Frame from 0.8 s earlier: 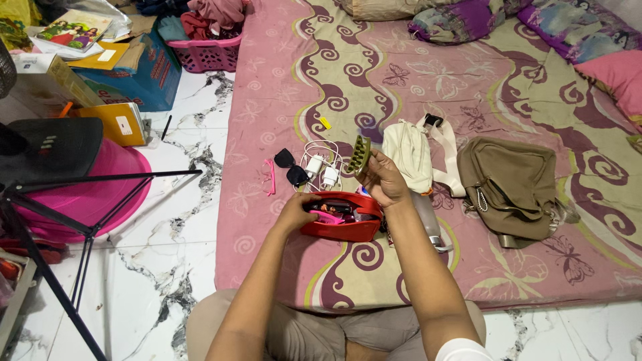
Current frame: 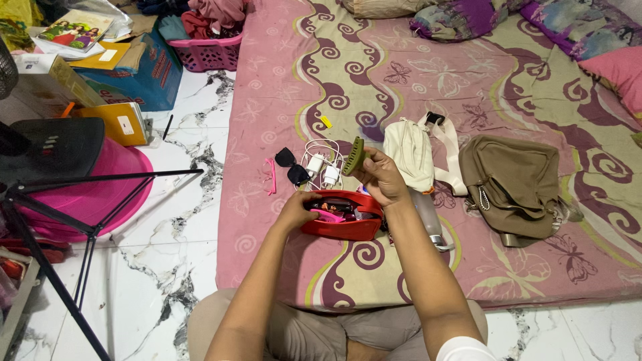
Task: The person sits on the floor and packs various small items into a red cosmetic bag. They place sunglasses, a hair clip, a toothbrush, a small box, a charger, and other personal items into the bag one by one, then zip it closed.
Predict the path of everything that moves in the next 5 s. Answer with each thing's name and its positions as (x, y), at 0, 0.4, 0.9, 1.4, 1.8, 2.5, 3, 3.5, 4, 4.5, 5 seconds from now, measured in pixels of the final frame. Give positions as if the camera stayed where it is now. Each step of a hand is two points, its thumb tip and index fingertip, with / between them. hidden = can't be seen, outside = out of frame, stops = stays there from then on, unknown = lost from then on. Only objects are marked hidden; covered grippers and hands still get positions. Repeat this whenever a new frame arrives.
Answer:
olive green hair claw clip: (354, 157) (358, 153) (358, 155) (351, 156) (335, 179) (330, 216) hidden hidden hidden hidden hidden
red cosmetic bag: (342, 217) (342, 217) (342, 217) (342, 217) (340, 216) (338, 218) (341, 216) (340, 224) (326, 219) (343, 225) (349, 223)
left hand: (317, 216)/(318, 197) (316, 218)/(317, 198) (316, 217)/(317, 197) (316, 217)/(317, 198) (316, 215)/(319, 197) (314, 217)/(320, 200) (316, 218)/(321, 200) (309, 219)/(314, 213) (290, 219)/(296, 215) (305, 211)/(303, 204) (308, 212)/(304, 214)
right hand: (367, 161)/(361, 149) (370, 158)/(366, 149) (372, 159)/(365, 148) (361, 162)/(358, 148) (342, 185)/(342, 168) (332, 222)/(329, 209) (327, 229)/(324, 222) (319, 234)/(318, 228) (310, 226)/(304, 222) (324, 211)/(321, 208) (323, 210)/(320, 204)

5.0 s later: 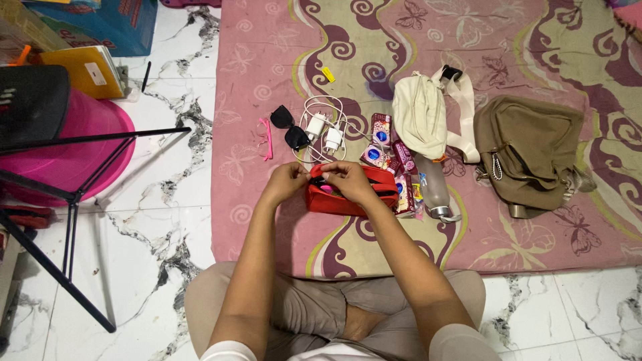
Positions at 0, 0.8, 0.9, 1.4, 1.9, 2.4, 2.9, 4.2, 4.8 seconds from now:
red cosmetic bag: (351, 191) (350, 189) (350, 189) (351, 188) (350, 188) (348, 187) (347, 187) (360, 182) (367, 181)
left hand: (308, 178)/(303, 179) (304, 176)/(304, 172) (305, 179)/(306, 172) (309, 192)/(308, 175) (310, 191)/(309, 177) (309, 189)/(307, 175) (309, 188)/(306, 175) (318, 183)/(317, 174) (346, 172)/(340, 169)
right hand: (324, 177)/(321, 170) (316, 176)/(320, 176) (315, 176)/(319, 176) (316, 172)/(318, 169) (329, 173)/(331, 171) (348, 172)/(350, 170) (371, 171)/(373, 169) (411, 169)/(409, 167) (389, 184)/(390, 170)

